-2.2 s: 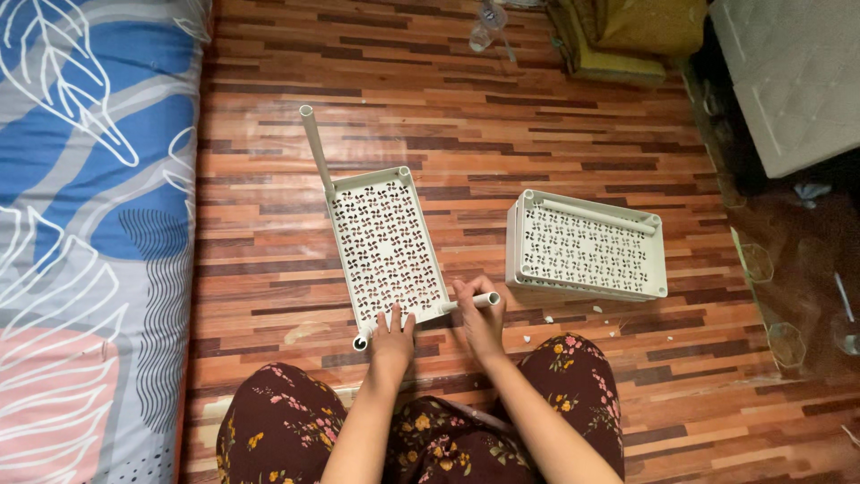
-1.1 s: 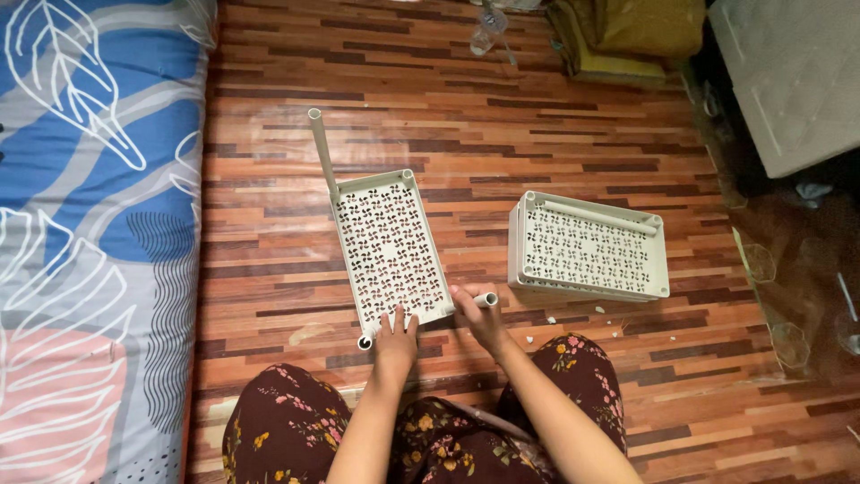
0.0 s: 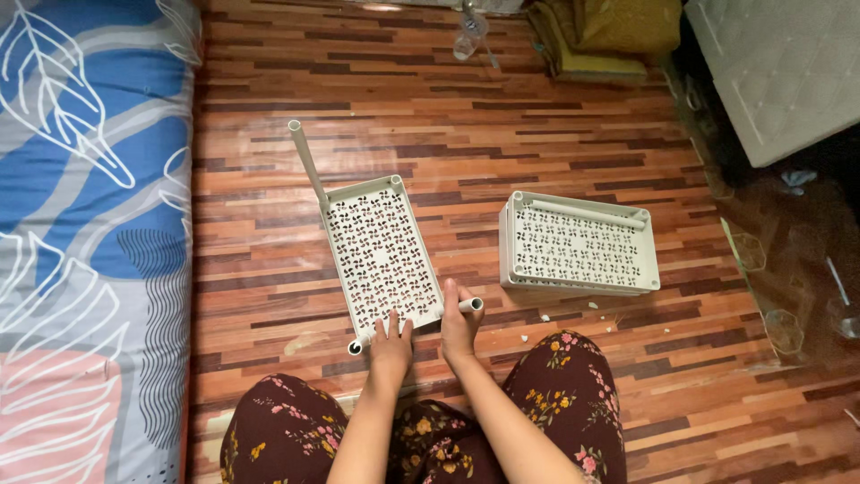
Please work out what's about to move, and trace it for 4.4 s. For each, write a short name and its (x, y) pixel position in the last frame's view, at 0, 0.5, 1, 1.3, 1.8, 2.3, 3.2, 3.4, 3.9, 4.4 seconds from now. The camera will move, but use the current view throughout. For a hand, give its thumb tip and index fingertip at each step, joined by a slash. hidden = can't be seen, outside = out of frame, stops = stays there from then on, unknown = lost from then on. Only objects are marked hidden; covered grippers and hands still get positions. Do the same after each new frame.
right hand: (450, 285)/(447, 310) (434, 296)/(445, 315) (450, 285)/(445, 305) (449, 285)/(446, 307) (448, 287)/(445, 306) (446, 288)/(442, 307) (435, 293)/(440, 317) (431, 293)/(451, 312) (443, 285)/(439, 305) (444, 291)/(447, 320)

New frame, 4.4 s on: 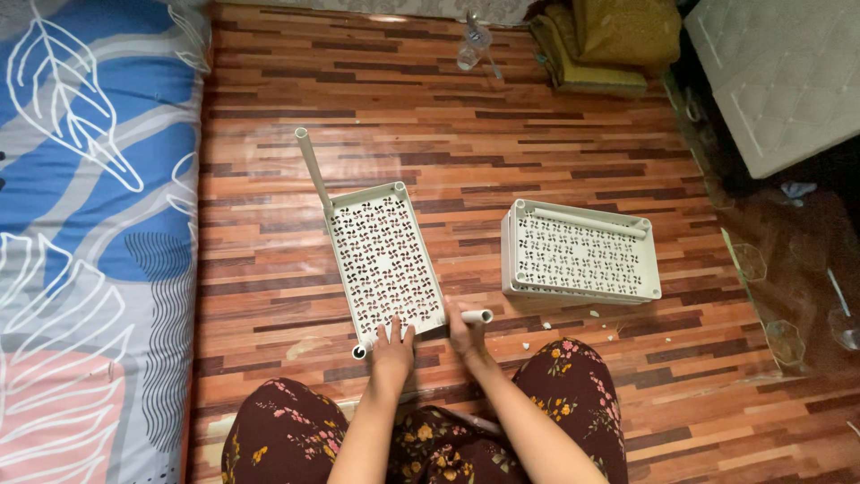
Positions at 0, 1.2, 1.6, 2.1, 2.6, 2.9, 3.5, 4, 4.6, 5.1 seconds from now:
white perforated plastic tray: (383, 263) (378, 263) (377, 265) (379, 261) (398, 267) (407, 280) (422, 288) (378, 301) stops
white plastic tube: (468, 316) (598, 257) (585, 236) (595, 240) stops
white plastic tube: (361, 348) (361, 348) (361, 348) (361, 348) (358, 348) (380, 368) (467, 361) (486, 323) (483, 316) (485, 308)
white plastic tube: (316, 173) (316, 173) (316, 173) (316, 173) (316, 173) (316, 173) (323, 215) (268, 333) (276, 355) (276, 355)
left hand: (402, 349)/(410, 324) (384, 367)/(400, 327) (387, 372)/(400, 328) (387, 364)/(400, 328) (378, 328)/(374, 329) (381, 341)/(378, 338) (360, 313)/(355, 307) (372, 346)/(376, 333) (371, 353)/(385, 325) (370, 358)/(384, 323)
right hand: (447, 296)/(450, 324) (618, 245)/(607, 249) (605, 239)/(595, 241) (535, 259)/(534, 258) (428, 345)/(431, 330) (359, 374)/(364, 343) (447, 328)/(444, 355) (467, 298)/(474, 324) (475, 287)/(468, 317) (467, 291)/(474, 321)

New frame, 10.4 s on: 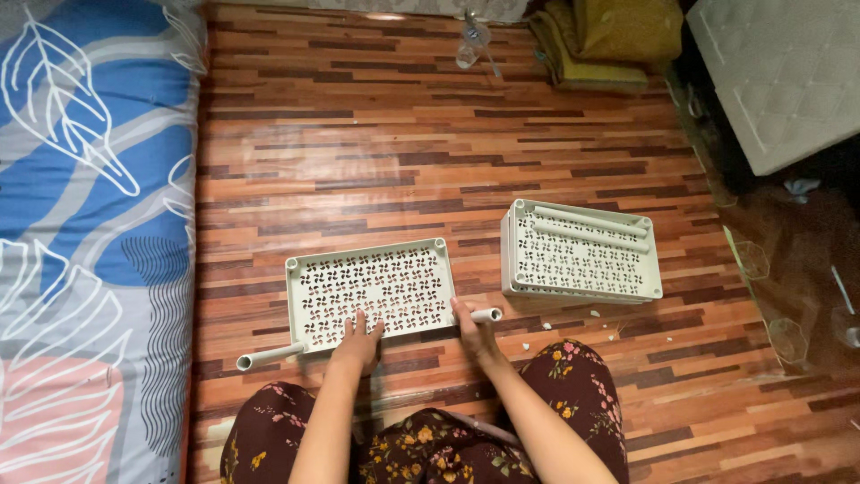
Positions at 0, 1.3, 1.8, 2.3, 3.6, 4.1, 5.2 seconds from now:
right hand: (457, 300)/(466, 326) (456, 292)/(467, 322) (468, 292)/(458, 314) (453, 297)/(457, 323) (450, 299)/(458, 324) (450, 293)/(461, 318) (469, 282)/(469, 317)

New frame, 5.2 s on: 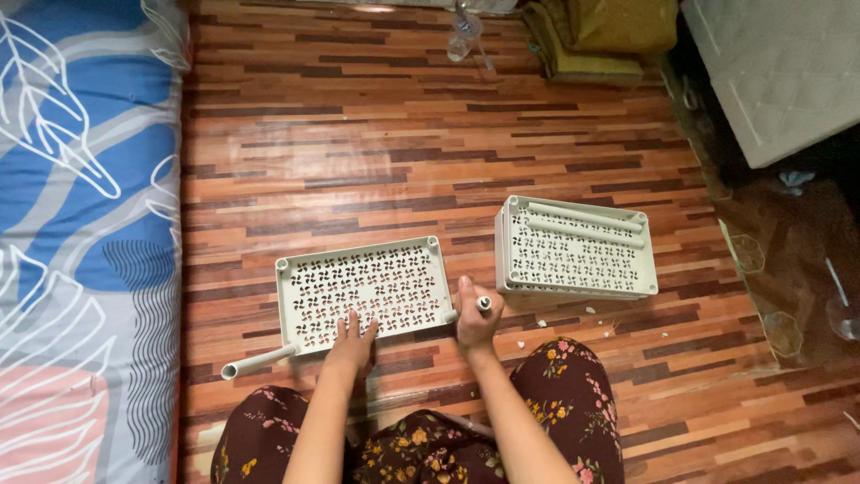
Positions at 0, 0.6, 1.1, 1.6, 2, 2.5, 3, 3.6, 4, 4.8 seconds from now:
white plastic tube: (470, 308) (477, 308) (468, 321) (453, 334) (518, 289) (588, 257) (590, 251) (587, 236) stops
left hand: (363, 365)/(375, 319) (358, 365)/(376, 319) (361, 366)/(376, 319) (361, 365)/(377, 319) (356, 362)/(376, 320) (358, 356)/(374, 318) (354, 369)/(369, 323) (351, 368)/(368, 323) (344, 359)/(366, 324) (294, 365)/(288, 356)
right hand: (465, 280)/(465, 316) (467, 288)/(471, 321) (454, 300)/(463, 331) (438, 313)/(452, 345) (567, 256)/(563, 287) (661, 259)/(638, 262) (642, 240)/(631, 246) (596, 246)/(603, 244) (573, 248)/(570, 240) (441, 341)/(437, 335)

